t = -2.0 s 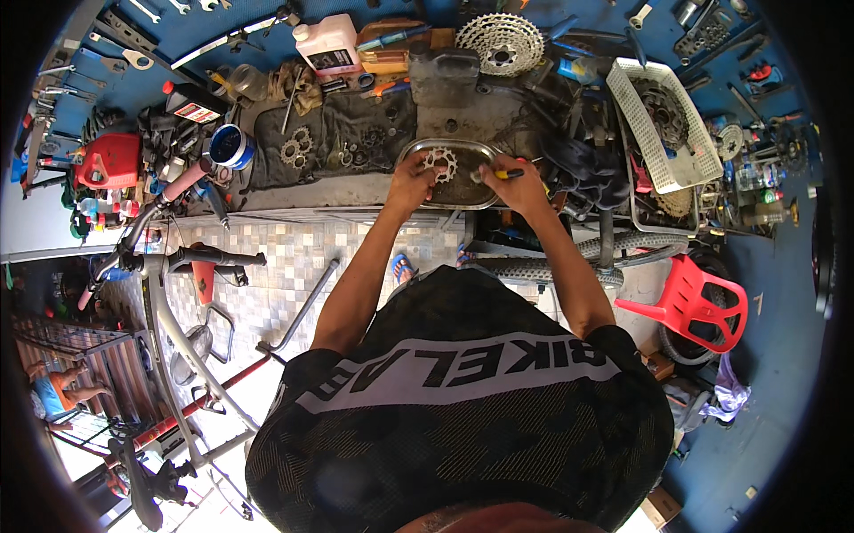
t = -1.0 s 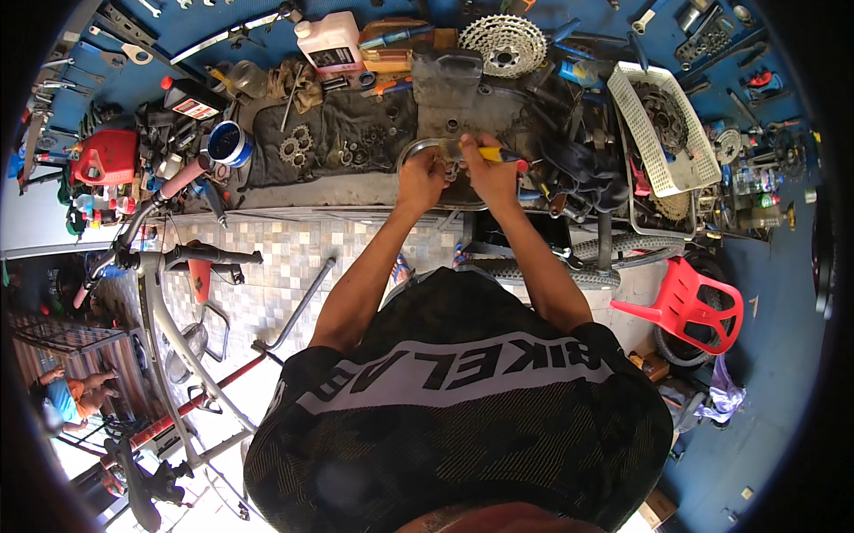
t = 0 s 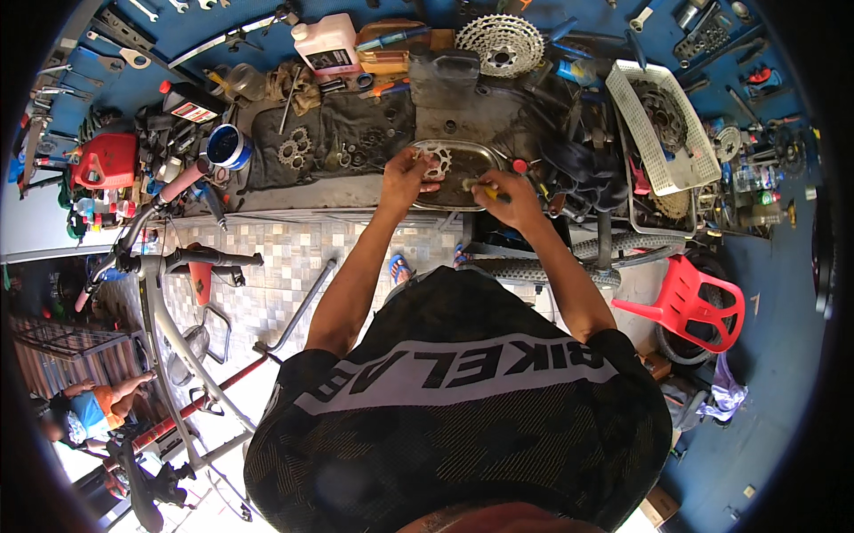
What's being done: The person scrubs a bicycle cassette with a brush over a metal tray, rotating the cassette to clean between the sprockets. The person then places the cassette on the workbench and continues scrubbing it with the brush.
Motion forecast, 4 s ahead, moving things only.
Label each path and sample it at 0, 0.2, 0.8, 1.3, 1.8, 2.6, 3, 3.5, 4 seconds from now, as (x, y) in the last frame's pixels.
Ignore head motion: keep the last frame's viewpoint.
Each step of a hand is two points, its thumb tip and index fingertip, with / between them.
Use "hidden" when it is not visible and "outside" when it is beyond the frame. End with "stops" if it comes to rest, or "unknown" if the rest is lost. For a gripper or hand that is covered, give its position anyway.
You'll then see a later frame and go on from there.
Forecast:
small silver sprocket: (435, 163) (439, 164) (428, 153) (439, 167) (440, 165) (435, 152) (453, 159) (440, 169) (431, 163)
yellow-handled brush: (488, 191) (491, 160) (489, 183) (485, 180) (492, 186) (497, 162) (507, 180) (500, 178) (488, 154)
left hand: (425, 162)/(429, 151) (435, 161)/(435, 148) (423, 150)/(426, 139) (429, 157)/(431, 151) (432, 159)/(430, 147) (428, 153)/(425, 143) (443, 159)/(451, 150) (440, 173)/(440, 162) (423, 165)/(423, 154)
right hand: (476, 191)/(480, 178) (468, 149)/(467, 152) (475, 181)/(482, 178) (466, 181)/(466, 173) (480, 187)/(483, 179) (476, 150)/(478, 160) (489, 175)/(489, 164) (483, 173)/(492, 171) (463, 144)/(465, 149)

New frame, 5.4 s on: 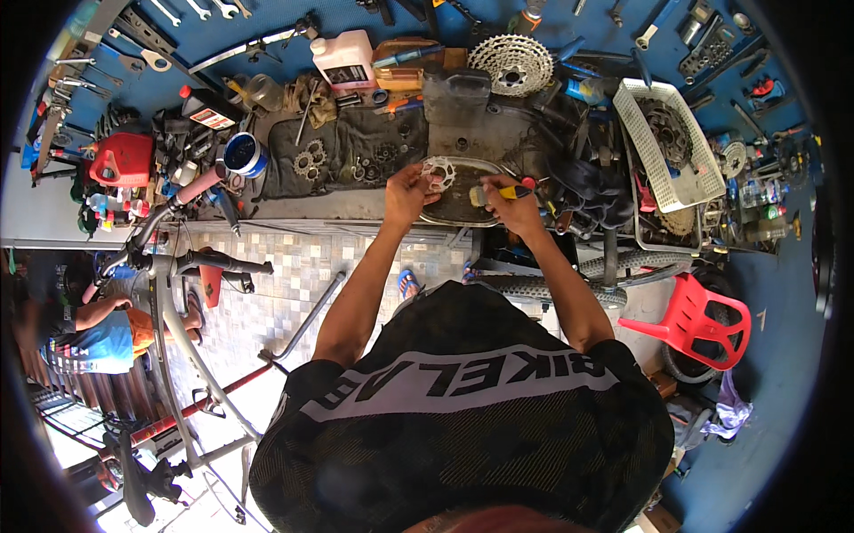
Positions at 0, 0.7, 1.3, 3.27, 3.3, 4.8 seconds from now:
small silver sprocket: (438, 175) (440, 182) (446, 180) (446, 185) stops
yellow-handled brush: (502, 193) (500, 189) (476, 207) (498, 201) (503, 196) (498, 180)
left hand: (427, 176)/(432, 168) (434, 182)/(436, 175) (434, 182)/(428, 177) (435, 182)/(433, 175) (436, 182)/(434, 175) (443, 188)/(446, 180)
right hand: (483, 190)/(482, 188) (477, 187)/(482, 185) (458, 206)/(463, 198) (481, 194)/(488, 199) (483, 192)/(490, 198) (478, 174)/(484, 180)

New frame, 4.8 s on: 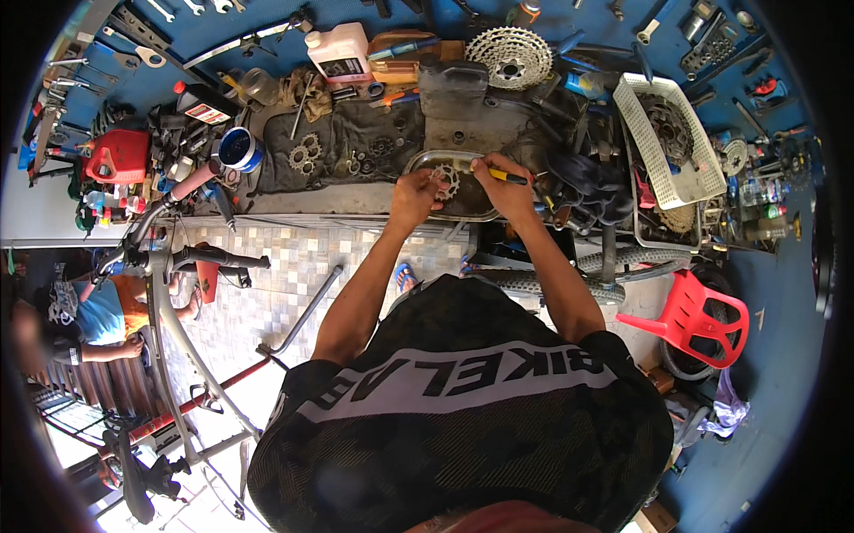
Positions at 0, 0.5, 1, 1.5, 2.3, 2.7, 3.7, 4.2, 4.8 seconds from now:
yellow-handled brush: (494, 173) (486, 175) (489, 176) (500, 189) (487, 183) (484, 178) (499, 176) (486, 174) (511, 173)
left hand: (438, 181)/(441, 172) (438, 180)/(439, 178) (443, 181)/(446, 178) (434, 176)/(435, 177) (431, 175)/(433, 169) (434, 170)/(435, 165) (435, 168)/(439, 167) (440, 172)/(442, 169) (441, 164)/(446, 164)
right hand: (473, 167)/(479, 172) (468, 170)/(473, 176) (472, 163)/(476, 166) (493, 188)/(495, 180) (467, 177)/(468, 171) (463, 169)/(462, 164) (479, 168)/(484, 173) (471, 161)/(472, 170) (491, 158)/(491, 169)

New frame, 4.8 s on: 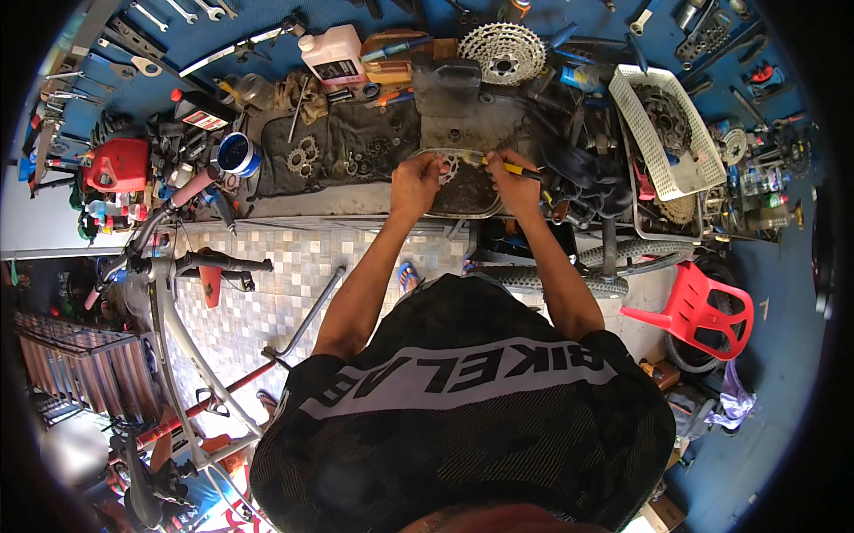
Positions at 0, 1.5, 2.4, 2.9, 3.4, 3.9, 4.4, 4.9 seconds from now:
yellow-handled brush: (507, 167) (497, 195) (491, 172) (501, 178) (496, 189) (487, 174) (485, 176) (487, 187)
right hand: (487, 153)/(487, 164) (486, 189)/(491, 182) (470, 158)/(472, 172) (483, 166)/(484, 175) (479, 183)/(489, 185) (467, 154)/(465, 166) (462, 163)/(467, 171) (475, 184)/(479, 177)

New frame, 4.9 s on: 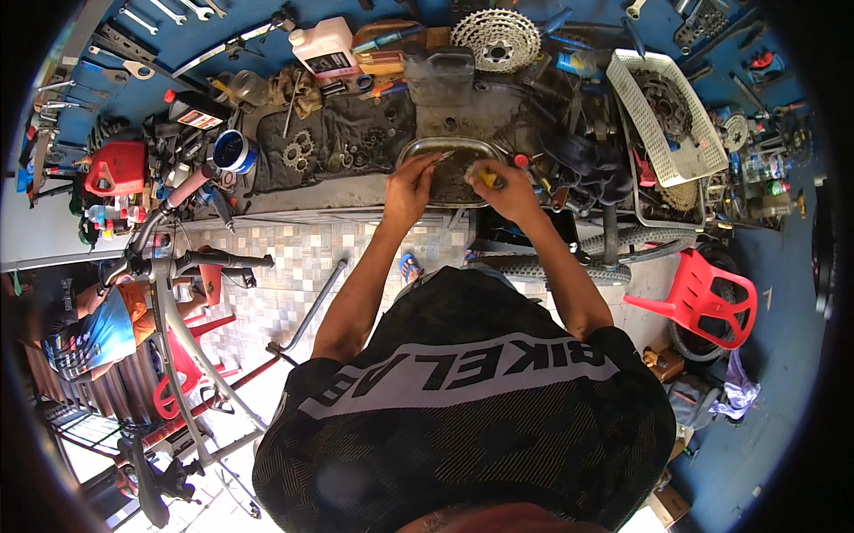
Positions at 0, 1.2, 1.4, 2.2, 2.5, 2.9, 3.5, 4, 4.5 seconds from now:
yellow-handled brush: (486, 177) (504, 167) (491, 190) (485, 167) (484, 169) (496, 173) (499, 166) (492, 167) (500, 173)
right hand: (474, 174)/(478, 167) (485, 161)/(485, 168) (478, 189)/(484, 179) (460, 155)/(462, 156) (467, 160)/(469, 157) (476, 166)/(478, 161) (475, 159)/(476, 159) (473, 158)/(473, 157) (486, 169)/(491, 164)

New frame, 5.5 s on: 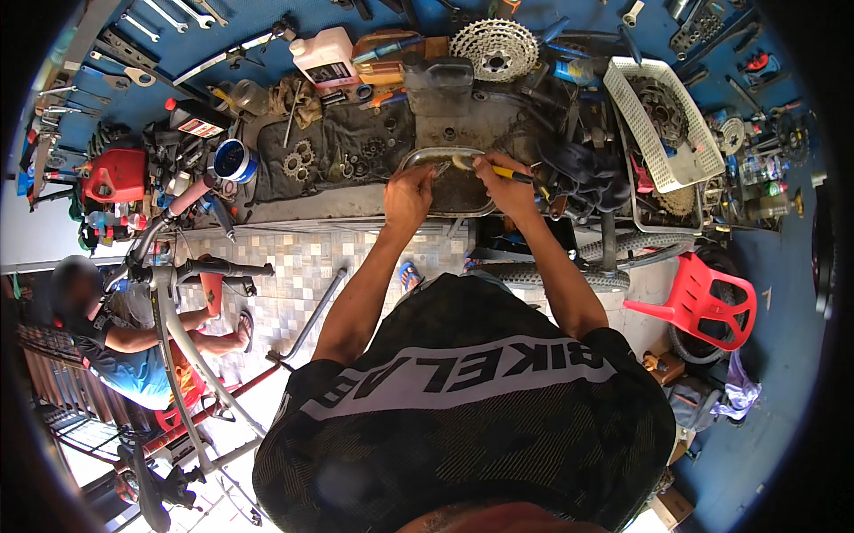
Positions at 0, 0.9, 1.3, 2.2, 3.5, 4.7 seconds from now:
yellow-handled brush: (498, 171) (502, 165) (489, 174) (525, 178) (507, 199) (468, 189)
left hand: (429, 173)/(432, 165) (441, 170)/(439, 166) (438, 172)/(436, 168) (474, 145)/(473, 134) (425, 184)/(439, 167) (427, 161)/(429, 161)
right hand: (473, 159)/(473, 165) (478, 159)/(483, 167) (467, 161)/(468, 172) (506, 166)/(508, 175) (487, 189)/(492, 188) (451, 185)/(456, 182)

